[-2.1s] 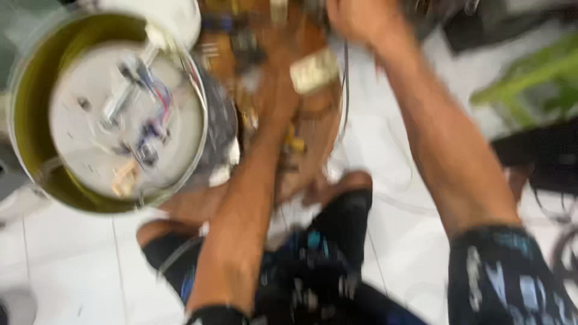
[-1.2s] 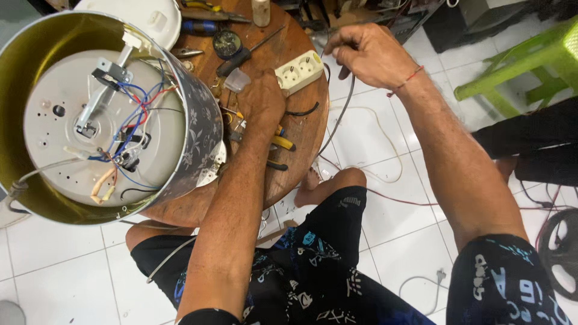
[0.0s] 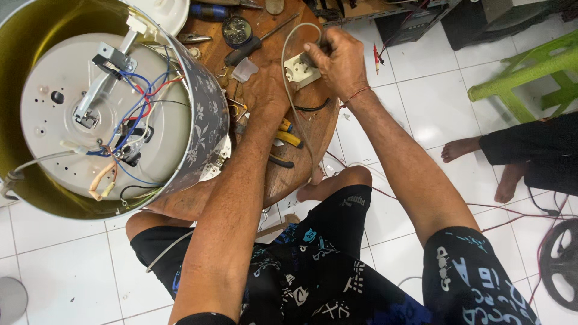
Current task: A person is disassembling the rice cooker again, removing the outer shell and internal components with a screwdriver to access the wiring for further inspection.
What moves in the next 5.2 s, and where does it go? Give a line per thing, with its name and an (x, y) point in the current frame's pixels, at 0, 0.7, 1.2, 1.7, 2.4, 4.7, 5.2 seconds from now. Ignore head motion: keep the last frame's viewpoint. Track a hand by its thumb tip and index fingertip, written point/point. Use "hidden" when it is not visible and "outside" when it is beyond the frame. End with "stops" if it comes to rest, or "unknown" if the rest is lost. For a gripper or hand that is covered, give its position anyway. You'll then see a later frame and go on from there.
gray power plug with cord: (310, 58) (302, 63) stops
clear and yellow tester screwdriver: hidden hidden hidden (345, 116) (157, 115) outside (122, 51)
left hand: (295, 86)/(283, 76) (297, 87)/(281, 71) (296, 87)/(282, 73) (331, 138)/(278, 93) (207, 278)/(198, 264) (213, 268)/(208, 255) (210, 269)/(206, 254)
right hand: (306, 44)/(324, 54) (295, 54)/(315, 54) (297, 62)/(308, 55) (330, 118)/(326, 111) (173, 100)/(189, 94) outside unknown

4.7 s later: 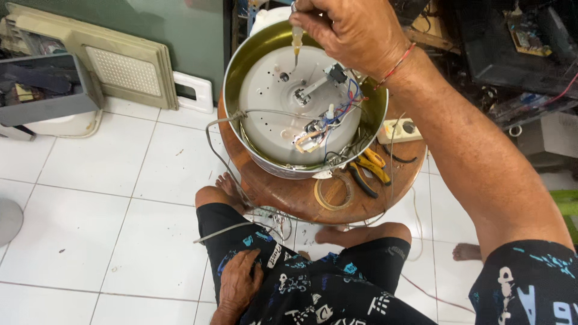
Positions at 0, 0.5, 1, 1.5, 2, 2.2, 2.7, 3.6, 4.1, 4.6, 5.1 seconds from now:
cream three-socket power strip: (403, 131) (403, 131) (403, 131) (403, 131) (400, 131) (398, 132) (414, 137) (410, 131) stops
gray power plug with cord: (409, 127) (409, 127) (409, 127) (409, 127) (408, 128) (407, 128) (435, 87) (375, 126) stops
clear and yellow tester screwdriver: (297, 34) (389, 67) (484, 101) (441, 127) hidden hidden hidden (415, 187) (406, 230) (402, 255) (398, 272)
roll of tan tape: (333, 191) (333, 191) (333, 191) (333, 191) (333, 191) (333, 191) (333, 191) (324, 208) (342, 185) (352, 197) hidden
left hand: (258, 264)/(258, 249) (257, 263)/(257, 248) (265, 262)/(269, 251) (376, 165)/(383, 129) (389, 141)/(387, 118) (385, 134)/(387, 121) (396, 128)/(389, 116) (331, 227)/(329, 209) (332, 215)/(339, 194) (320, 233)/(322, 215) (294, 239)/(296, 224)

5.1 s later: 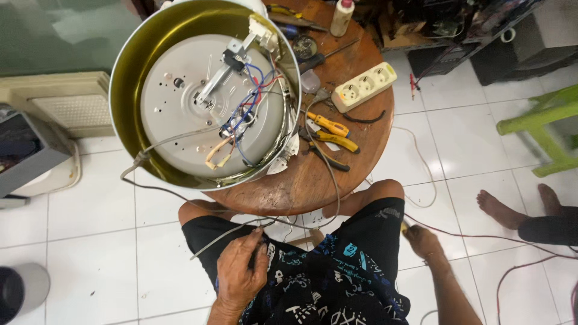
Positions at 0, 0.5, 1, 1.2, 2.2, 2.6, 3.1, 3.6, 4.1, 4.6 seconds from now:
rice cooker body with exposed wiring: (205, 95) (205, 95) (216, 116) (204, 142) (193, 155) (190, 147) (187, 143) (191, 138) (198, 137) (199, 130)
clear and yellow tester screwdriver: (406, 229) (433, 206) (439, 169) (406, 167) (315, 161) (314, 162) (305, 160) (327, 162) (327, 161) (332, 151)
left hand: (261, 246)/(258, 231) (75, 50)/(53, 30) (126, 139)/(130, 83) (123, 199)/(91, 153) (135, 229)/(93, 205) (123, 208)/(88, 184) (123, 209)/(87, 173) (122, 202)/(94, 162) (122, 196)/(89, 154) (119, 182)/(94, 135)
right hand: (407, 229)/(410, 233) (438, 209)/(433, 201) (448, 188)/(470, 185) (416, 182)/(443, 183) (312, 170)/(325, 154) (309, 168)/(320, 154) (302, 160)/(312, 151) (328, 171)/(343, 158) (356, 141)/(352, 141) (353, 136)/(341, 144)

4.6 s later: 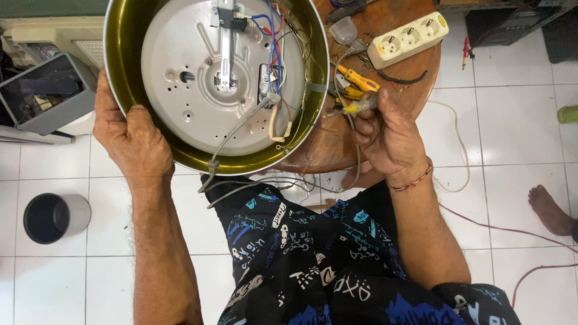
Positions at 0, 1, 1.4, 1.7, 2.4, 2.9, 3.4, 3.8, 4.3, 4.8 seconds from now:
rice cooker body with exposed wiring: (217, 65) (222, 72) (224, 73) (226, 75) (228, 74) (227, 70) (224, 70) (218, 72) (221, 75) (233, 66)
clear and yellow tester screwdriver: (358, 107) (355, 124) (366, 124) (370, 126) (376, 128) (381, 120) (382, 120) (381, 120) (383, 122) (354, 107)
left hand: (137, 111)/(114, 58) (137, 111)/(111, 65) (139, 111)/(113, 64) (141, 112)/(113, 64) (143, 113)/(115, 66) (144, 116)/(112, 62) (142, 114)/(112, 62) (139, 114)/(111, 63) (140, 109)/(113, 62) (151, 97)/(130, 39)
right hand: (383, 91)/(368, 100) (395, 100)/(383, 103) (416, 104)/(404, 104) (417, 108)/(411, 109) (420, 116)/(415, 114) (428, 110)/(419, 107) (430, 111)/(421, 109) (428, 114)/(420, 111) (426, 122)/(424, 114) (368, 105)/(371, 84)

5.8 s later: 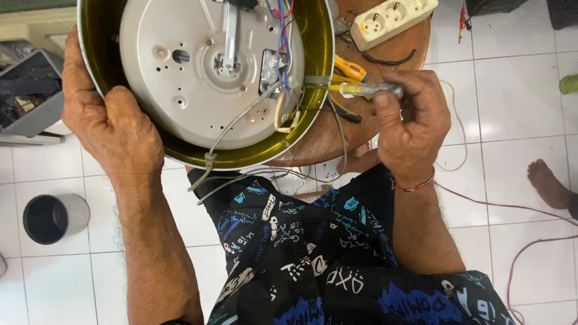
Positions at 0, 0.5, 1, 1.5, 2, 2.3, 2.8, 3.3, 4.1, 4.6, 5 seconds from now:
rice cooker body with exposed wiring: (206, 51) (203, 51) (201, 54) (198, 54) (200, 58) (206, 57) (210, 59) (209, 57) (188, 41) (189, 12) (191, 7)
clear and yellow tester screwdriver: (354, 89) (333, 99) (325, 97) (317, 93) (311, 99) (326, 94) (331, 95) (326, 99) (315, 84) (287, 63) (286, 71)
left hand: (117, 96)/(80, 25) (114, 99)/(81, 32) (112, 103)/(78, 38) (110, 107)/(73, 42) (111, 111)/(74, 46) (117, 110)/(89, 47) (122, 112)/(89, 49) (134, 123)/(99, 54) (107, 107)/(59, 27) outside unknown
right hand: (383, 90)/(386, 77) (337, 105)/(344, 81) (327, 105)/(332, 85) (314, 101)/(315, 87) (313, 103)/(315, 98) (326, 104)/(328, 86) (336, 102)/(335, 85) (330, 109)/(331, 95) (318, 89)/(322, 76) (289, 63)/(298, 52) (291, 72)/(294, 61)

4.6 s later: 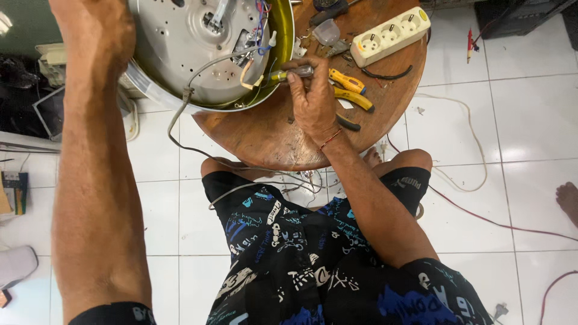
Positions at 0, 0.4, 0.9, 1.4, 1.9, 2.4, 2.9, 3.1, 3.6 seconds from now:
rice cooker body with exposed wiring: (208, 32) (211, 29) (214, 26) (215, 23) (214, 22) (205, 36) (194, 51) (202, 66) (203, 58)
clear and yellow tester screwdriver: (289, 73) (288, 80) (300, 75) (290, 78) (287, 74) (293, 78) (333, 119) (328, 104) hidden
right hand: (291, 73)/(299, 64) (293, 81)/(296, 72) (307, 72)/(313, 67) (289, 78)/(298, 69) (296, 71)/(303, 64) (297, 77)/(303, 69) (334, 105)/(332, 95) (324, 103)/(321, 98) (283, 114)/(286, 85)

